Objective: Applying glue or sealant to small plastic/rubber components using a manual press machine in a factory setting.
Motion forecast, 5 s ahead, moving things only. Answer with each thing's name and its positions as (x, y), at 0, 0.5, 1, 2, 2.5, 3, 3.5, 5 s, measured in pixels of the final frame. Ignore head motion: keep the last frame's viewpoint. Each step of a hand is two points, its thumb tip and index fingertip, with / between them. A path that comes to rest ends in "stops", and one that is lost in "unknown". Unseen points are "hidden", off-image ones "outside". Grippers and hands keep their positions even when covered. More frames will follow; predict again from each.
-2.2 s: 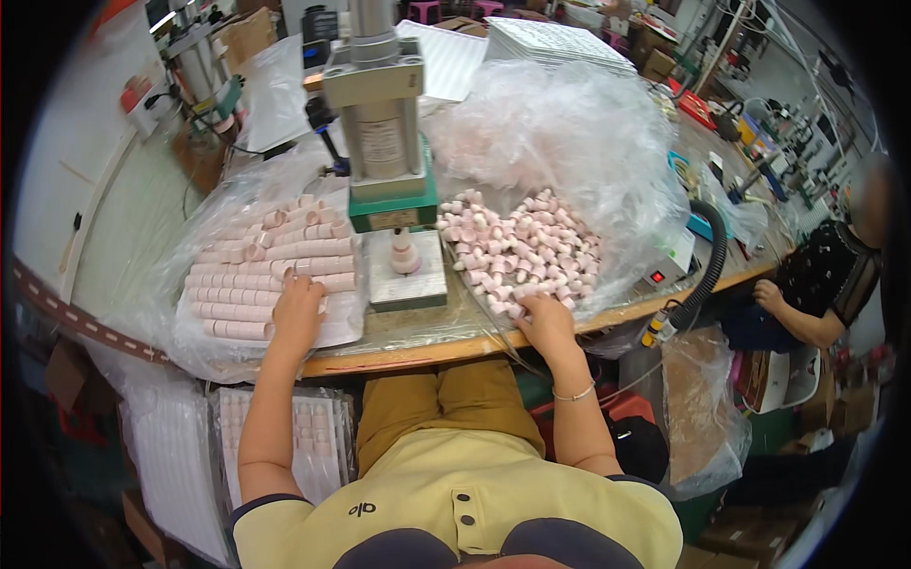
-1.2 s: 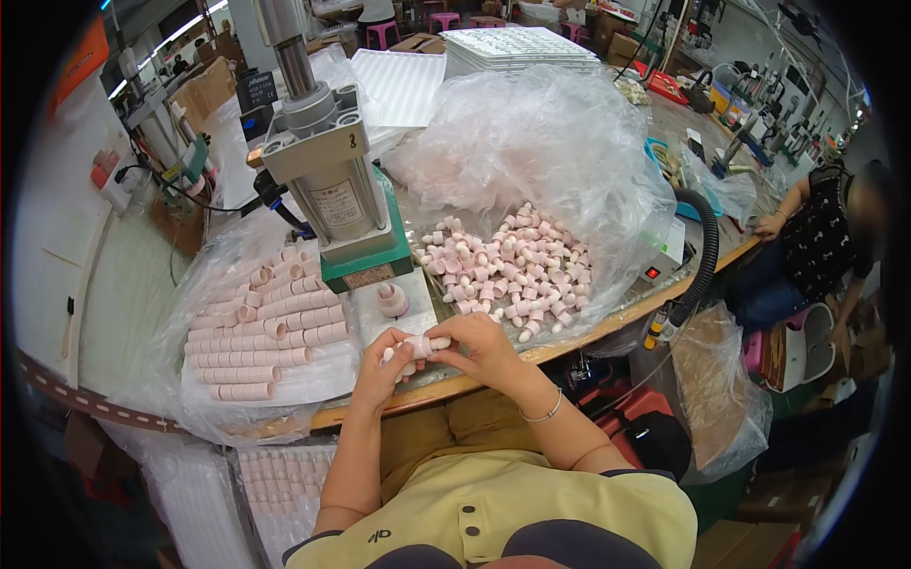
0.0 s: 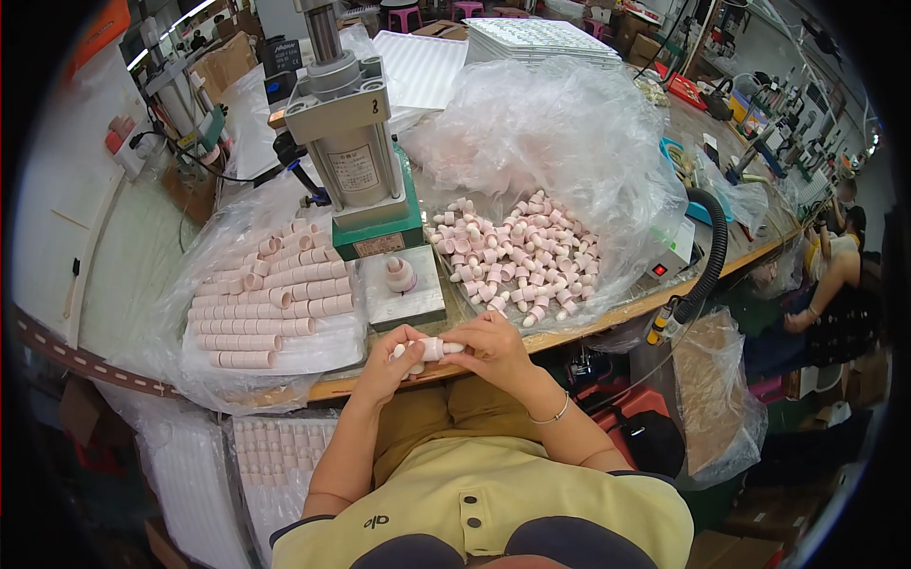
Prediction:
pink dropper cap with white bulb: (401, 353) (402, 334) (395, 319) (537, 387) (614, 348) (496, 394) (252, 517) hidden
pink plastic sleeve: (430, 349) (432, 319) (433, 297) (555, 390) (629, 359) (512, 406) (253, 506) hidden
pink insert with white rubber bulb: (450, 349) (447, 309) (452, 291) (547, 374) (621, 352) (512, 394) (247, 509) hidden
left hand: (421, 343)/(426, 347) (430, 329)/(430, 322) (423, 300)/(407, 291) (560, 401)/(560, 343) (626, 370)/(632, 332) (512, 417)/(517, 374) (268, 510)/(247, 500) (241, 387)/(224, 374)
right hand: (447, 360)/(448, 341) (459, 328)/(465, 315) (443, 305)/(444, 285) (560, 373)/(554, 371) (641, 351)/(628, 351) (555, 392)/(551, 406) (482, 418)/(500, 420) (531, 289)/(538, 273)

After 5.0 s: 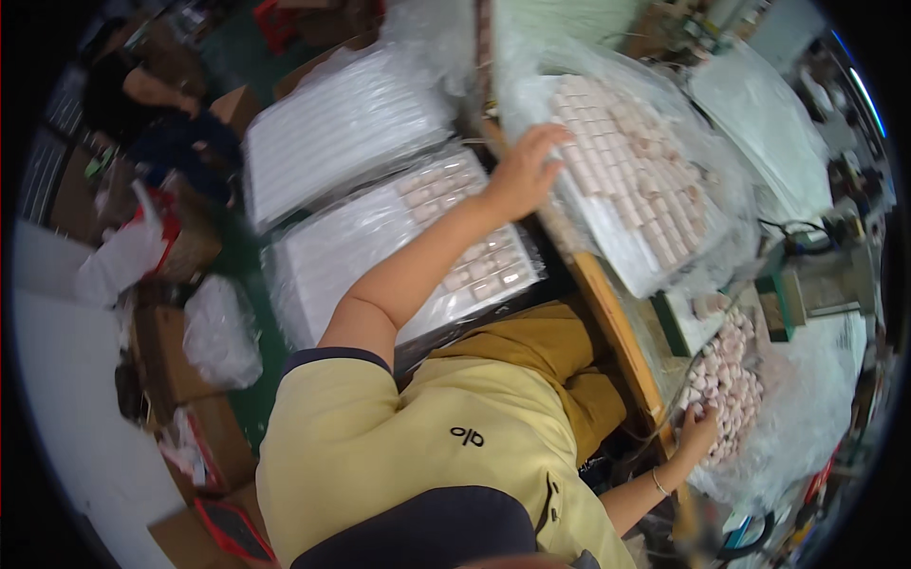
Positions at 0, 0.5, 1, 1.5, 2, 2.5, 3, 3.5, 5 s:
left hand: (555, 167)/(563, 144) (557, 145)/(554, 117) (589, 180)/(579, 147) (596, 188)/(571, 147) (599, 192)/(579, 151) (602, 195)/(590, 157) stops

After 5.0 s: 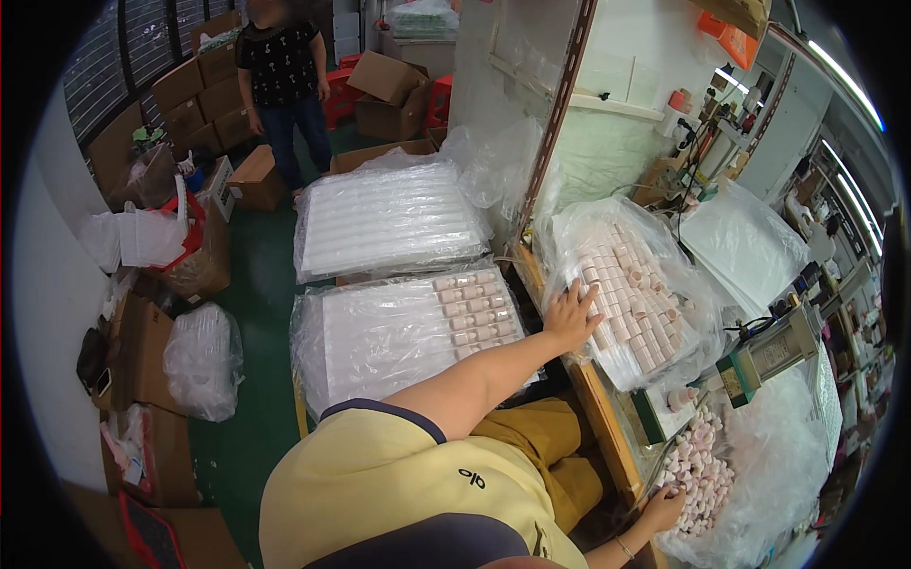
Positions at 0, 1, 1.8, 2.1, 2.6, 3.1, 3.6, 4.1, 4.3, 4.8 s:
pink plastic sleeve: hidden hidden hidden hidden hidden hidden (614, 336) (628, 440) (632, 448) (639, 470)
pink insert with white rubber bulb: hidden hidden hidden hidden hidden hidden (689, 492) (651, 462) (650, 468) (648, 486)
left hand: (599, 317)/(595, 286) (604, 316)/(595, 283) (589, 332)/(594, 331) (432, 255)/(433, 255) (582, 337)/(599, 331) (572, 336)/(591, 327) (615, 343)/(617, 338) (651, 420)/(636, 438) (651, 433)/(638, 448) (647, 453)/(641, 458)
right hand: (671, 489)/(683, 491) (673, 488)/(683, 486) (670, 488)/(678, 489) (665, 483)/(675, 483) (660, 480)/(663, 484) (661, 476)/(665, 479) (679, 481)/(689, 483) (632, 463)/(647, 455) (632, 467)/(647, 461) (637, 479)/(641, 480)

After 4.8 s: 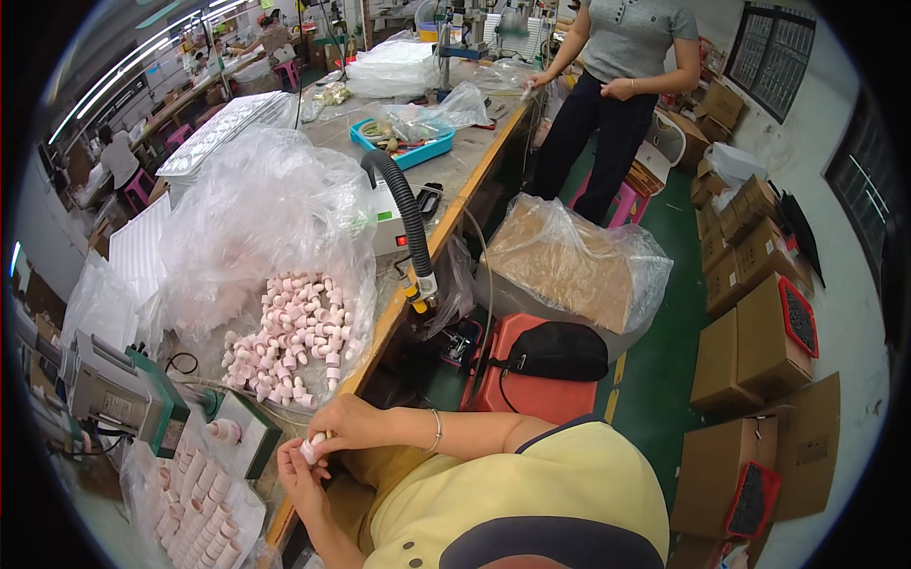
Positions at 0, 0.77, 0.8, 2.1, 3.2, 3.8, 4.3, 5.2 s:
pink dropper cap with white bulb: (225, 431) (225, 431) (225, 431) (225, 431) (215, 524) hidden hidden (296, 515)
pink plastic sleeve: (310, 452) (356, 423) (364, 414) (257, 432) (228, 447) stops
pink insert with white rubber bulb: (317, 441) (364, 408) (372, 398) (255, 425) (213, 441) stops
pink plastic sleeve: hidden hidden hidden hidden hidden (230, 564) (226, 550) (293, 549)
pink insert with white rubber bulb: hidden hidden hidden hidden hidden (307, 367) (294, 361) (292, 535)
left hand: (291, 449)/(301, 445) (280, 474)/(300, 464) (271, 466)/(289, 456) (228, 490)/(216, 485) (215, 521)/(205, 515) (240, 554)/(225, 549) (239, 531)/(227, 527) (292, 507)/(295, 496)
right hand: (320, 450)/(319, 437) (366, 426)/(359, 411) (372, 418)/(366, 403) (271, 420)/(258, 408) (253, 379)/(238, 350) (332, 346)/(319, 337) (294, 336)/(305, 332) (298, 485)/(288, 481)

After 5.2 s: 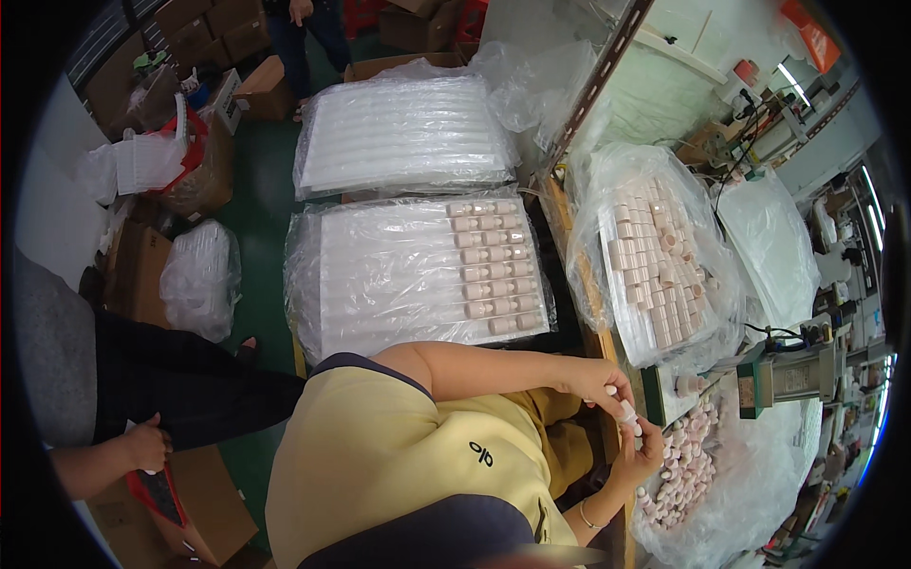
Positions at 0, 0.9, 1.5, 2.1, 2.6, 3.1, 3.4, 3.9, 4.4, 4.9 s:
pink dropper cap with white bulb: (609, 391) (640, 343) (656, 316) hidden hidden hidden hidden (610, 405) (611, 423) (612, 425)
pink plastic sleeve: (685, 384) (686, 387) (670, 305) hidden hidden hidden hidden hidden hidden hidden
pink insert with white rubber bulb: (700, 384) (701, 384) (676, 298) hidden hidden hidden hidden hidden hidden hidden
pink plastic sleeve: (628, 414) (690, 427) (696, 390) (685, 385) stops
pink insert with white rubber bulb: (636, 430) (694, 436) (708, 389) (701, 384) stops
pink plastic sleeve: hidden hidden hidden hidden hidden (654, 308) (651, 400) (643, 412) (638, 433) (639, 436)
pink insert with white rubber bulb: hidden hidden hidden hidden hidden hidden hidden (656, 422) (648, 448) (647, 452)
left hand: (626, 412)/(624, 414) (686, 382)/(698, 361) (667, 294)/(676, 295) (633, 270)/(640, 260) (646, 300)/(645, 297) (646, 321)/(655, 305) (651, 422)/(657, 408) (655, 400)/(642, 416) (649, 428)/(638, 436) (648, 433)/(640, 437)
right hand: (628, 424)/(638, 421) (675, 423)/(684, 420) (691, 382)/(708, 377) (649, 485)/(660, 489) (652, 487)/(660, 495) (677, 485)/(679, 490) (688, 448)/(692, 438) (653, 424)/(662, 413) (642, 450)/(656, 440) (641, 452)/(656, 444)

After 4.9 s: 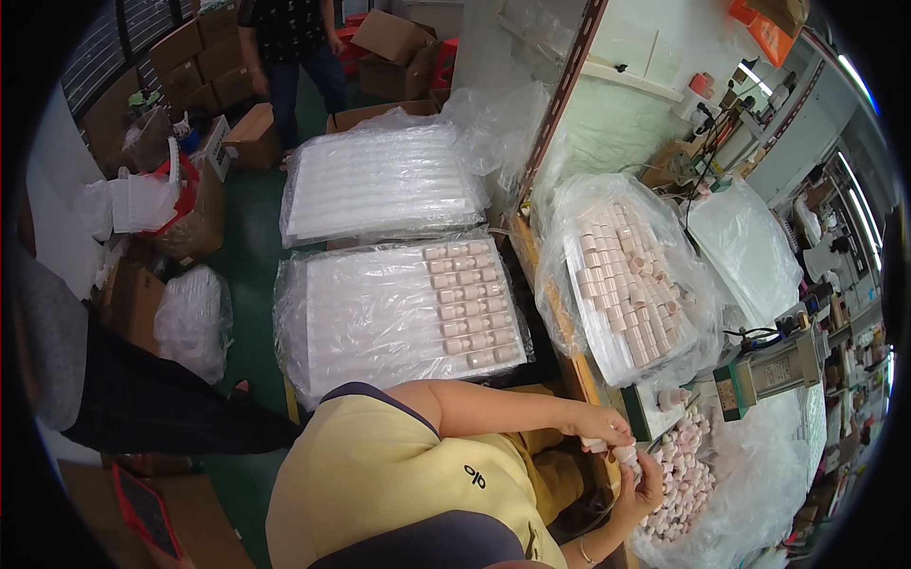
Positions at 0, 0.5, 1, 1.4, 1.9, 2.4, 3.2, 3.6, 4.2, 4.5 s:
pink dropper cap with white bulb: (594, 444) (582, 441) (565, 432) hidden hidden hidden hidden hidden hidden hidden
pink plastic sleeve: (623, 452) (612, 449) (593, 428) (631, 433) (623, 434) (614, 419) (614, 416) (609, 420) (662, 425) (677, 413)
pink insert with white rubber bulb: (633, 467) (620, 461) (606, 431) (646, 437) (635, 438) (626, 417) (626, 413) (620, 419) (668, 427) (684, 407)
left hand: (632, 447)/(625, 453) (623, 441)/(610, 455) (603, 412)/(598, 435) (291, 175)/(267, 160) (363, 211)/(367, 196) (520, 447)/(532, 430) (463, 362)/(467, 353) (503, 407)/(511, 413) (664, 399)/(670, 376) (679, 393)/(678, 389)
right hand: (627, 467)/(642, 457) (610, 463)/(629, 450) (594, 438)/(609, 422) (630, 439)/(642, 426) (620, 439)/(633, 427) (619, 419)/(625, 417) (615, 414)/(622, 412) (608, 421)/(617, 417) (654, 425)/(668, 423) (671, 407)/(682, 403)

